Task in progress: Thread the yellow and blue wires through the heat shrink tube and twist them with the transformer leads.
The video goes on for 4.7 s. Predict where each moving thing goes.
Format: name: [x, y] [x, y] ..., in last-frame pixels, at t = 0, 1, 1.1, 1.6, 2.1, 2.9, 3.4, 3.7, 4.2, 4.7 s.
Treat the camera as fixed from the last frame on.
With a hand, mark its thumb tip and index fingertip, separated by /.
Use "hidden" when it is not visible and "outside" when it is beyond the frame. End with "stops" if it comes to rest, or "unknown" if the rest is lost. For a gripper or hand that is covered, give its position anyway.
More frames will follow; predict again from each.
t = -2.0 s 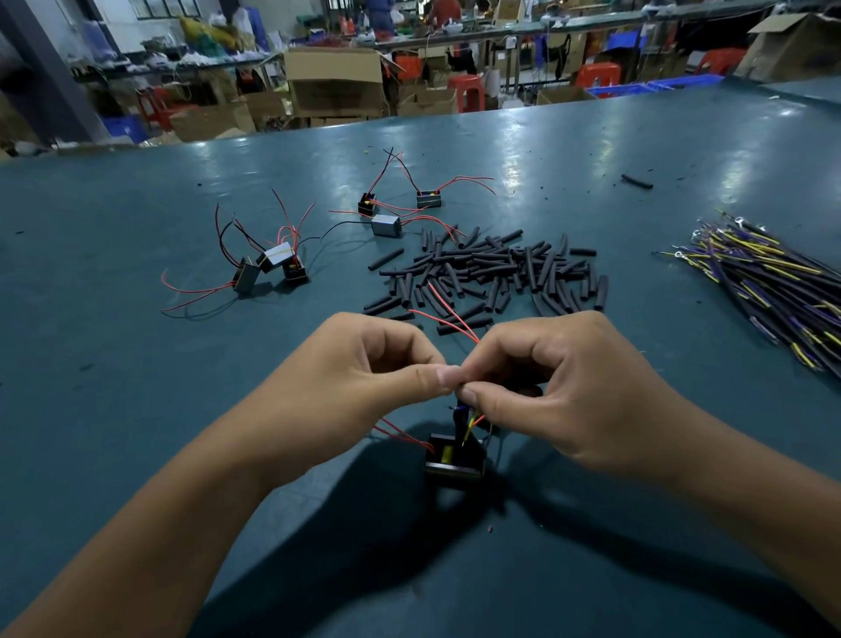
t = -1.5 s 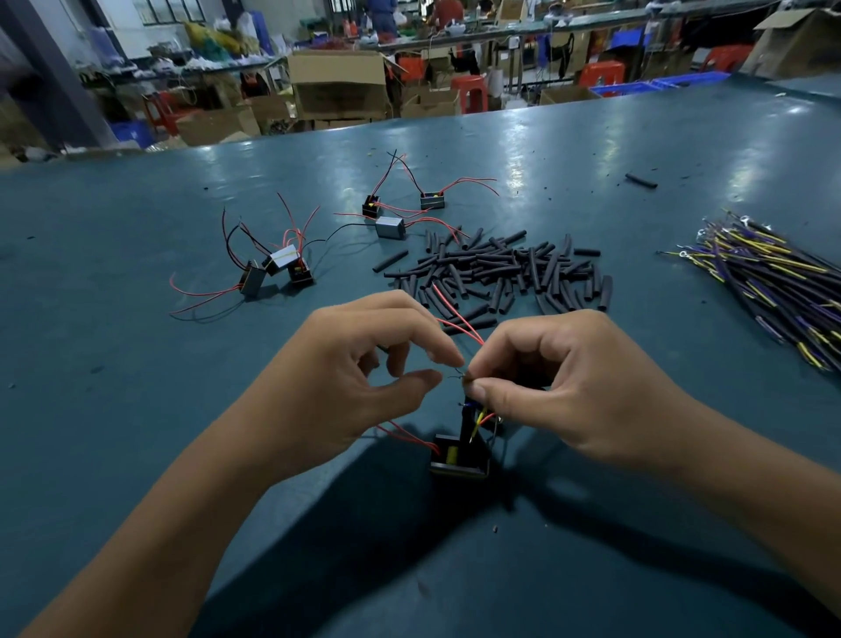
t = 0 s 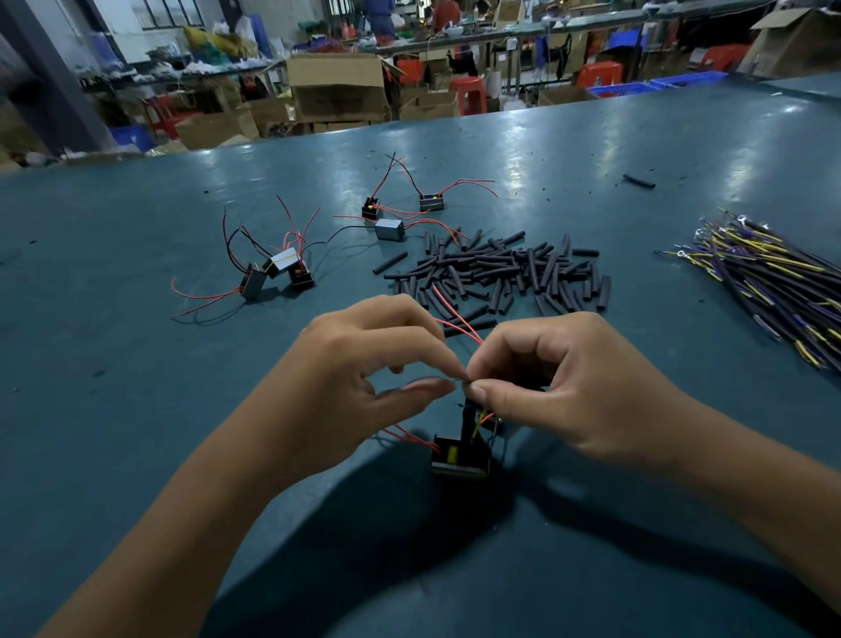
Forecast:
left hand: [447, 382]/[456, 375] [459, 372]/[455, 396] [445, 381]/[457, 371] [458, 365]/[452, 366] [469, 388]/[449, 381] [463, 366]/[446, 392] [456, 378]/[463, 364] [455, 366]/[451, 360] [445, 352]/[445, 362] [460, 368]/[448, 374]

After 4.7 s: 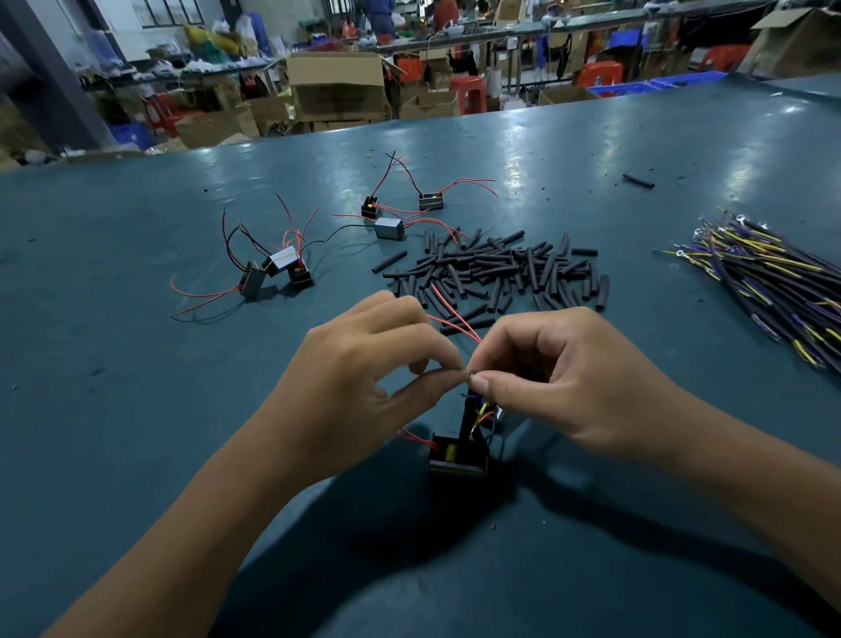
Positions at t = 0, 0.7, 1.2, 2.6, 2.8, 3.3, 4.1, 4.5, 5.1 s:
small transformer with red leads: [457, 456] [458, 455] [458, 456] [460, 454] [459, 453] [463, 442] [521, 413] [514, 459] [516, 463]
small transformer with red leads: [488, 417] [488, 414] [489, 414] [491, 416] [491, 412] [499, 393] [457, 419] stops
black cable with yellow and blue wires: [482, 410] [483, 408] [484, 408] [484, 408] [486, 404] [501, 368] [544, 349] [543, 342] [548, 349]
black heat shrink tubing on leads: [469, 414] [470, 412] [471, 412] [471, 415] [473, 409] [482, 384] [484, 365] stops
left hand: [459, 366]/[446, 372] [457, 374]/[453, 359] [451, 353]/[444, 347] [467, 377]/[456, 388] [465, 360]/[456, 362] [465, 371]/[456, 371] [480, 378]/[486, 378] [481, 369]/[481, 378] [478, 369]/[478, 380]
right hand: [472, 382]/[475, 385] [475, 381]/[478, 385] [475, 379]/[477, 380] [474, 383]/[481, 389] [477, 377]/[484, 381] [487, 348]/[491, 352] [499, 362]/[501, 342] [492, 359]/[487, 346] [497, 350]/[494, 344]

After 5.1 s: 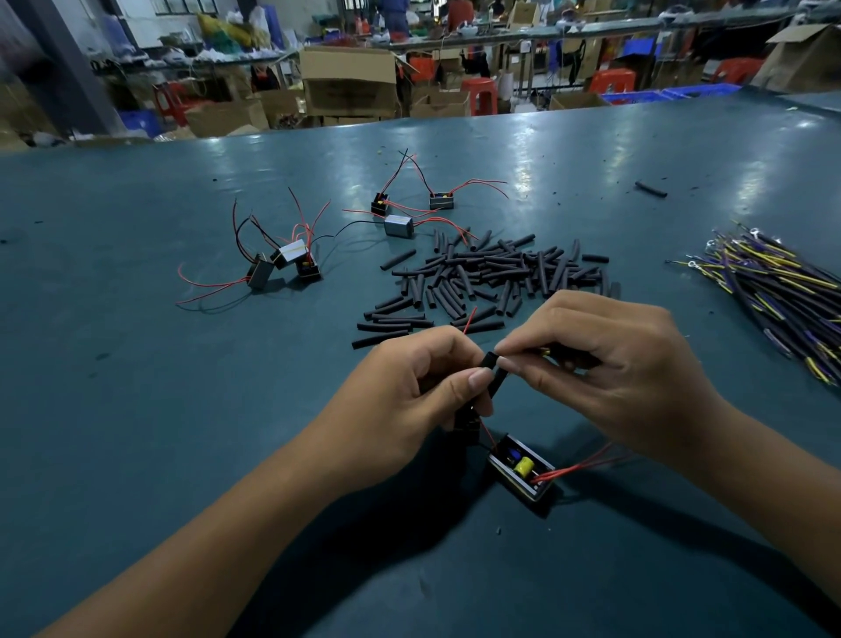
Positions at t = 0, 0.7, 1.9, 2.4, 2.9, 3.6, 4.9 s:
small transformer with red leads: [522, 468] [517, 470] [446, 472] [454, 489] [464, 501] [488, 509] [451, 481]
small transformer with red leads: [467, 424] [462, 424] hidden hidden hidden [443, 448] hidden
left hand: [486, 372]/[486, 383] [491, 376]/[488, 382] [497, 374]/[492, 363] [486, 390]/[498, 376] [476, 385]/[478, 394] [472, 382]/[477, 389] [476, 380]/[473, 381]
right hand: [507, 354]/[504, 348] [512, 345]/[510, 351] [508, 377]/[500, 335] [517, 363]/[496, 336] [519, 363]/[504, 355] [515, 354]/[506, 354] [513, 347]/[516, 352]

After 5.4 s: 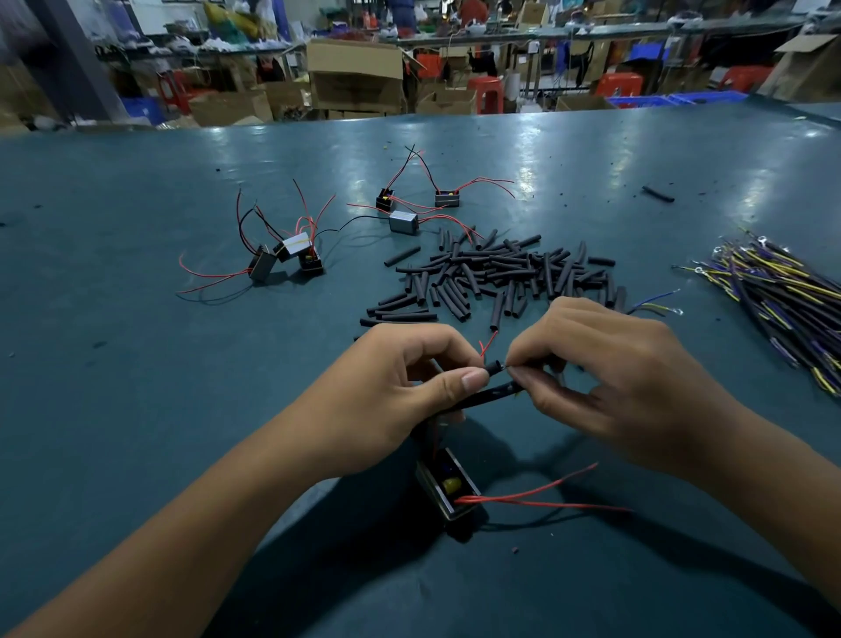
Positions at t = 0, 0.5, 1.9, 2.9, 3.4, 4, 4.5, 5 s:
small transformer with red leads: [448, 484] [444, 482] [443, 477] [445, 472] [432, 464] [428, 467] [428, 479] [427, 475]
black cable with yellow and blue wires: [552, 363] [550, 358] [560, 369] [549, 365] [548, 357] [565, 347] [560, 353] [487, 270]
black heat shrink tubing on leads: [491, 383] [495, 384] [496, 389] [493, 377] [496, 380] [492, 363] [480, 362] [432, 362]
left hand: [483, 375]/[478, 387] [487, 375]/[487, 392] [491, 384]/[479, 382] [491, 366]/[482, 369] [487, 370]/[489, 367] [491, 380]/[493, 360] [492, 367]/[486, 369] [465, 327]/[457, 336]
right hand: [518, 357]/[518, 364] [520, 360]/[522, 359] [512, 371]/[495, 378] [515, 351]/[515, 357] [515, 359]/[510, 357] [533, 357]/[525, 350] [525, 349]/[513, 348] [498, 340]/[501, 356]

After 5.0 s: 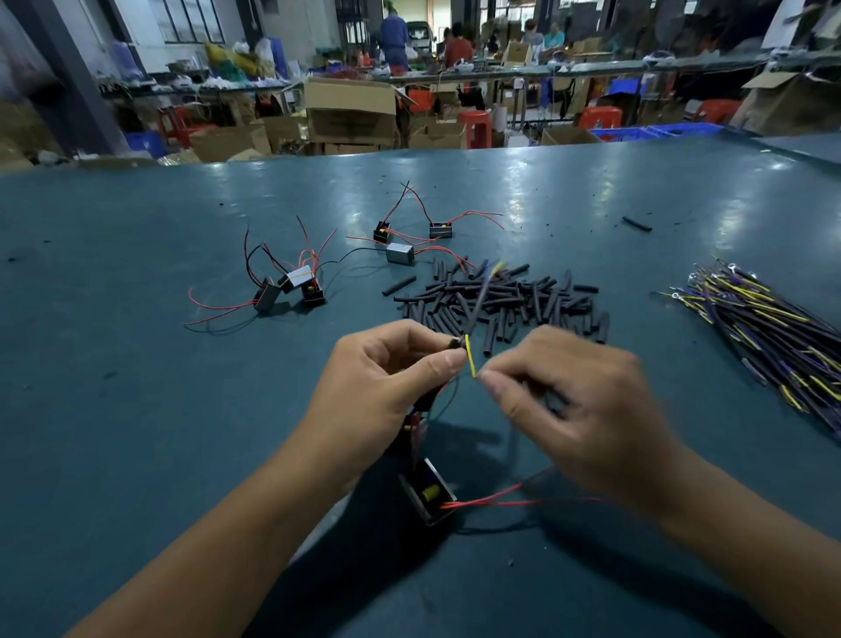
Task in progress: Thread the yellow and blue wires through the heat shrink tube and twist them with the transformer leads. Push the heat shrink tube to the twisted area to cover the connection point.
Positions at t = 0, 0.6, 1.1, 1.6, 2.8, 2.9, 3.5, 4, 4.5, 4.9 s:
small transformer with red leads: [428, 492] [486, 504] [550, 465] [637, 207] [633, 238] stops
small transformer with red leads: [411, 434] [436, 445] [487, 433] [614, 184] [605, 235] stops
black cable with yellow and blue wires: [478, 305] [441, 310] [435, 272] [595, 68] [562, 204] stops
black heat shrink tubing on leads: [431, 388] [457, 389] [506, 368] [632, 145] [588, 212] stops
small transformer with red and black leads: [440, 230] [440, 230] [440, 230] [440, 230] [437, 220] [435, 199] [458, 141] [555, 271] [563, 444] [536, 456]
small transformer with red and black leads: [382, 233] [382, 233] [382, 233] [382, 233] [382, 233] [386, 227] [524, 285] [390, 367] [389, 422] [380, 408]
left hand: [460, 355]/[453, 363] [451, 349]/[462, 366] [463, 344]/[487, 347] [484, 370]/[488, 377] [469, 364]/[478, 369] [439, 336]/[455, 339] [321, 357]/[347, 337] [439, 371]/[421, 358] [449, 436]/[442, 383] [448, 431]/[450, 409]
right hand: [490, 367]/[492, 381] [451, 359]/[459, 378] [501, 338]/[511, 352] [629, 113]/[637, 119] [445, 224]/[448, 220] [438, 202]/[445, 193] [463, 154]/[455, 135] [564, 287]/[537, 270] [552, 422]/[537, 381] [473, 398]/[481, 400]

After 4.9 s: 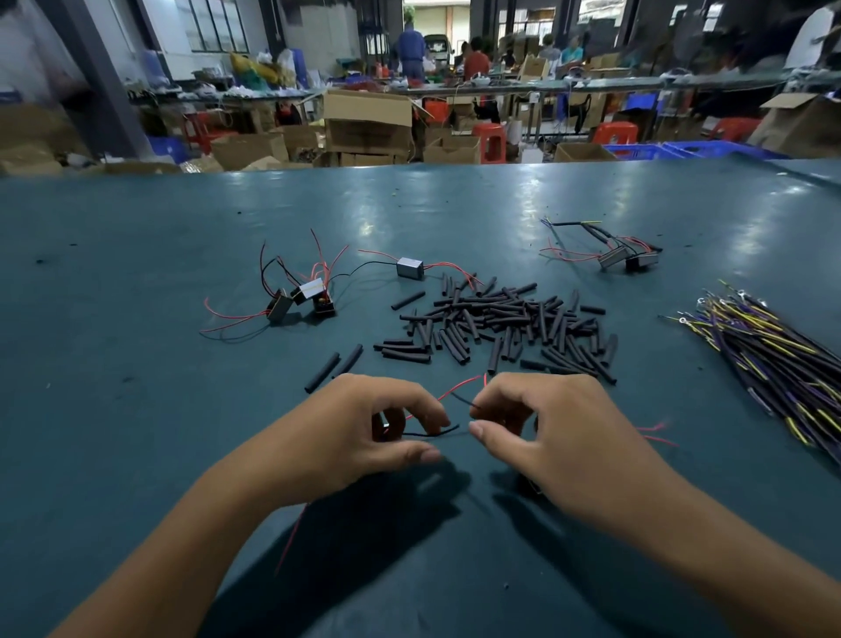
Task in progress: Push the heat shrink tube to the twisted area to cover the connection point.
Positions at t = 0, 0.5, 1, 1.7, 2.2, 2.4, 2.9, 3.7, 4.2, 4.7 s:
small transformer with red and black leads: [528, 484] [534, 488] [528, 497] [528, 503] [524, 502] [526, 503] [535, 500] [529, 497] [525, 496] [520, 494]
small transformer with red and black leads: [378, 428] hidden hidden hidden hidden hidden [404, 482] stops
left hand: [443, 454]/[446, 432] [446, 408]/[444, 421] [458, 418]/[458, 427] [458, 417]/[458, 425] [451, 410]/[456, 387] [456, 416]/[461, 406] [461, 428]/[455, 412] [462, 424]/[462, 429] [466, 422]/[466, 427] [464, 401]/[455, 407]
right hand: [469, 423]/[477, 425] [484, 403]/[480, 390] [473, 400]/[463, 403] [471, 403]/[461, 409] [470, 407]/[460, 416] [469, 409]/[459, 418] [480, 403]/[475, 419] [476, 401]/[471, 410] [469, 406]/[469, 410] [460, 417]/[460, 426]

